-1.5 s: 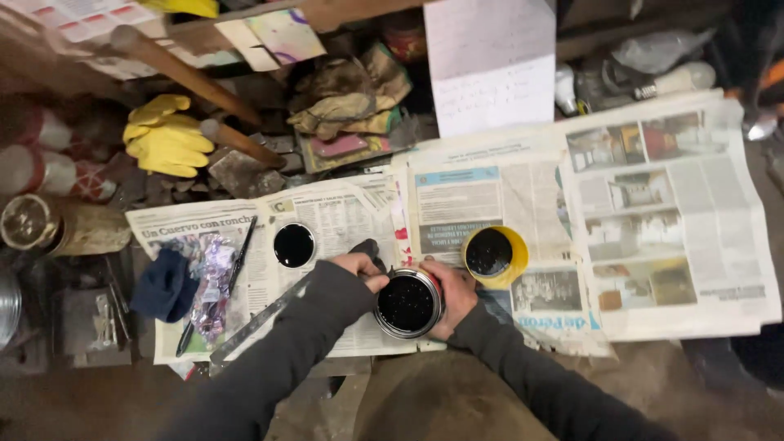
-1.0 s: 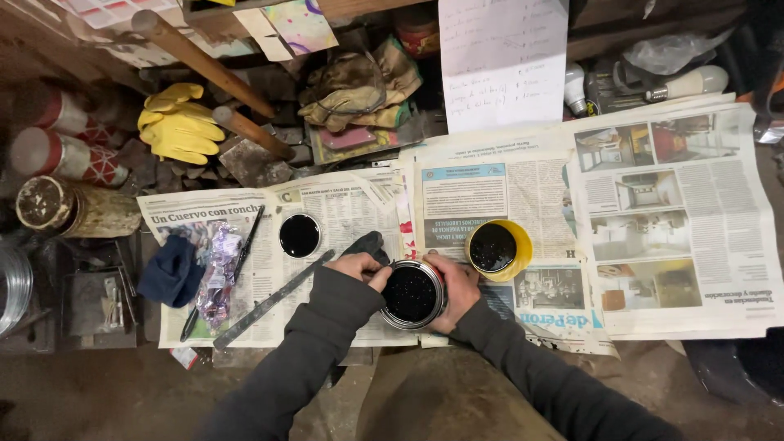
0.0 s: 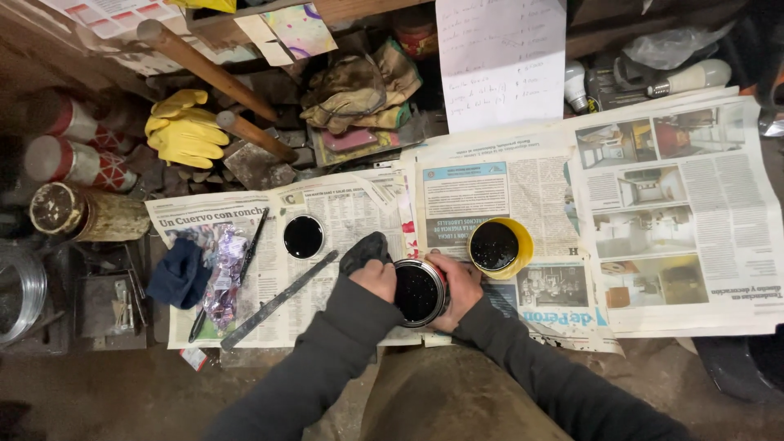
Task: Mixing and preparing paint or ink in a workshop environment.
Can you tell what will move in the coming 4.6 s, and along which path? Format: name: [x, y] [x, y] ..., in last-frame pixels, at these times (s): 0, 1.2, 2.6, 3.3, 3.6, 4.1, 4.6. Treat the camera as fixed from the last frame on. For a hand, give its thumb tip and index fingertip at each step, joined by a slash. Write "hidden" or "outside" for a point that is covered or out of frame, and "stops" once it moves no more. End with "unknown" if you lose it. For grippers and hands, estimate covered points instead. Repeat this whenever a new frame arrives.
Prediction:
open metal can of black paint: [414, 293] [412, 293] [412, 296] [398, 298] stops
black rag: [365, 251] [377, 245] [390, 241] [342, 292] [310, 328] [272, 355] [225, 405]
left hand: [391, 290]/[391, 278] [389, 273]/[381, 269] [393, 273]/[385, 267] [313, 333]/[308, 326] [290, 364]/[285, 357] [250, 384]/[243, 377] [219, 428]/[192, 395]
right hand: [417, 321]/[434, 256] [418, 317]/[432, 255] [419, 314]/[431, 260] [442, 358]/[448, 336] [331, 325]/[311, 304] [283, 364]/[287, 350] [253, 392]/[249, 378]

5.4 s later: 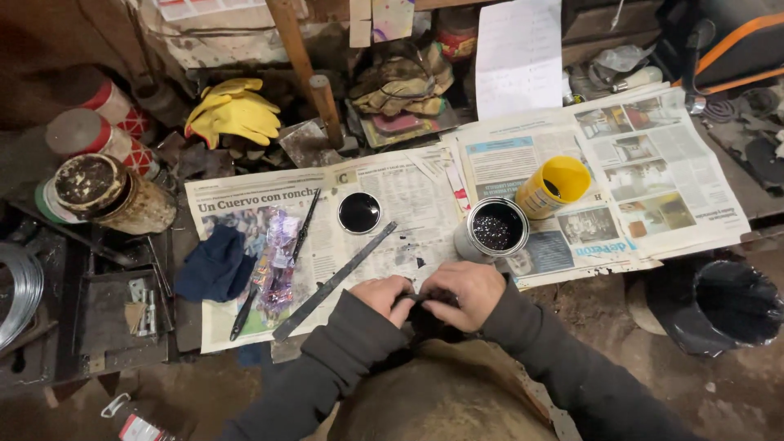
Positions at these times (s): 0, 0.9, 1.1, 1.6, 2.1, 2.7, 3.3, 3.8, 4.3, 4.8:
open metal can of black paint: [495, 229] [495, 229] [495, 229] [495, 229] [495, 229] [484, 237] [467, 237] stops
black rag: [423, 315] [427, 302] [408, 267] [421, 281] [439, 283] [474, 265] [481, 271] [485, 267] [472, 287] [469, 277]
left hand: [410, 302]/[407, 292] [413, 282]/[411, 272] [415, 283]/[411, 265] [413, 283]/[405, 253] [429, 272]/[426, 263] [463, 244]/[457, 247] [460, 248]/[452, 262] [462, 238]/[454, 247] [449, 260]/[440, 267] [447, 246]/[440, 255]
right hand: [429, 309]/[427, 295] [428, 281]/[428, 273] [433, 294]/[424, 278] [436, 285]/[435, 264] [485, 283]/[485, 277] [492, 259]/[502, 200] [476, 265]/[477, 206] [477, 264]/[475, 206] [483, 268]/[473, 204] [477, 265]/[470, 207]

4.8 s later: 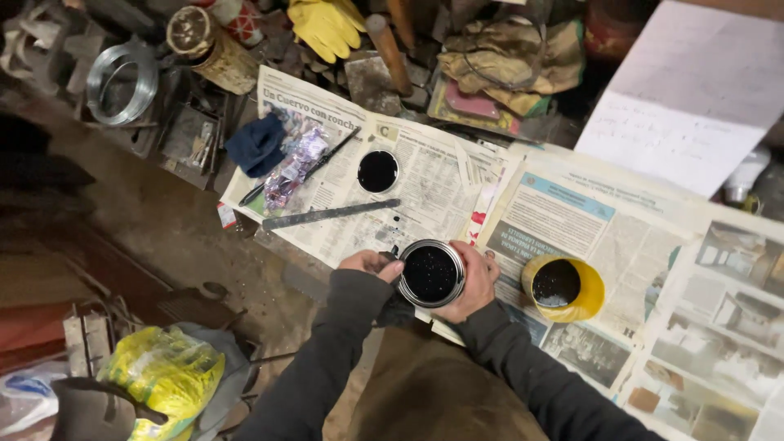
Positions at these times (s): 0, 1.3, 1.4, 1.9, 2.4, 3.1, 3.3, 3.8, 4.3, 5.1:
open metal can of black paint: [431, 273] [428, 275] [426, 277] [425, 270] [423, 271] [427, 276] [427, 273] [442, 287] [441, 292] [433, 291]
black rag: [396, 307] [379, 287] [381, 287] [379, 282] [388, 248] [386, 271] [378, 282] [399, 318] [397, 274] [386, 282]
left hand: [399, 266]/[391, 268] [421, 242]/[407, 237] [415, 248]/[403, 245] [413, 242]/[400, 242] [401, 249]/[392, 245] [425, 244]/[414, 241] [412, 245]/[401, 242] [413, 269]/[405, 273] [444, 263]/[435, 251] [437, 260]/[425, 255]
right hand: [422, 301]/[455, 245] [416, 299]/[445, 249] [416, 301]/[443, 249] [418, 295]/[447, 245] [423, 307]/[445, 242] [417, 296]/[454, 241] [423, 289]/[455, 239] [428, 313]/[467, 254] [433, 315]/[470, 256] [427, 313]/[457, 255]

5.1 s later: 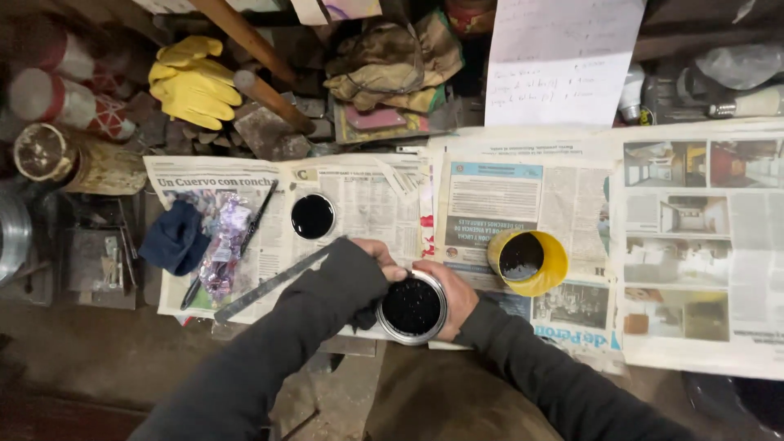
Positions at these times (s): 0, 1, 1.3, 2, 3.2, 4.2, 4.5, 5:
black rag: [364, 317] [368, 318] [385, 265] [393, 253] [399, 261] [372, 311] [355, 316] [364, 306]
left hand: [403, 275]/[391, 274] [397, 279]/[388, 280] [388, 285]/[387, 277] [401, 277]/[396, 274] [403, 281]/[378, 274] [383, 285]/[371, 289] [386, 288]/[368, 281] [394, 281]/[381, 280]

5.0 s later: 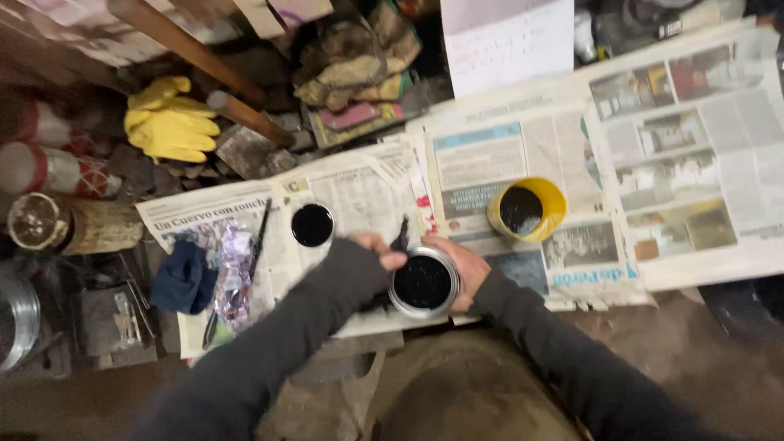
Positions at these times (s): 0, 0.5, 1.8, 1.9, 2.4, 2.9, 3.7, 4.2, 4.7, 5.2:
open metal can of black paint: [424, 282] [423, 285] [421, 290] [415, 284] [419, 282] [422, 278] [421, 277] [426, 283] [439, 283] [443, 278]
black rag: [380, 294] [382, 311] [379, 310] [383, 327] [374, 295] [389, 321] [390, 315] [432, 234] [419, 201] [395, 160]
left hand: [402, 261]/[389, 265] [395, 272]/[380, 277] [397, 272]/[378, 274] [385, 279]/[369, 289] [402, 258]/[385, 259] [391, 272]/[374, 285] [391, 267]/[378, 275] [426, 257]/[419, 240] [415, 218]/[399, 205] [391, 157]/[378, 150]
right hand: [434, 306]/[429, 237] [430, 299]/[433, 238] [438, 305]/[429, 239] [447, 304]/[427, 236] [431, 308]/[429, 240] [431, 298]/[430, 233] [429, 304]/[428, 239] [441, 303]/[432, 239] [451, 312]/[439, 246] [449, 311]/[444, 242]

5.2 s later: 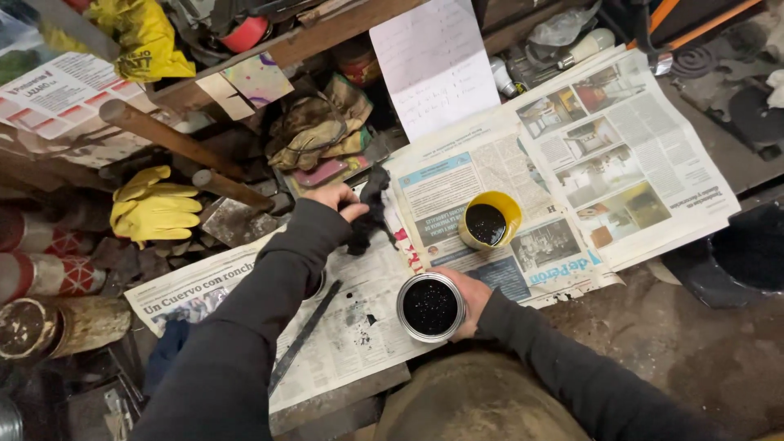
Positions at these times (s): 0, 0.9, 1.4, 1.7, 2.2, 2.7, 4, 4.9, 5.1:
black rag: [369, 209] [382, 244] [372, 248] [368, 246] [405, 254] [398, 257] [370, 251] [375, 257] [376, 257]
left hand: [365, 207]/[353, 204] [369, 268]/[362, 248] [358, 279]/[349, 274] [382, 277]/[374, 265] [395, 291]/[399, 280] [393, 293]/[392, 288] [347, 279]/[327, 260] [396, 297]/[395, 289] [396, 301]/[396, 293]

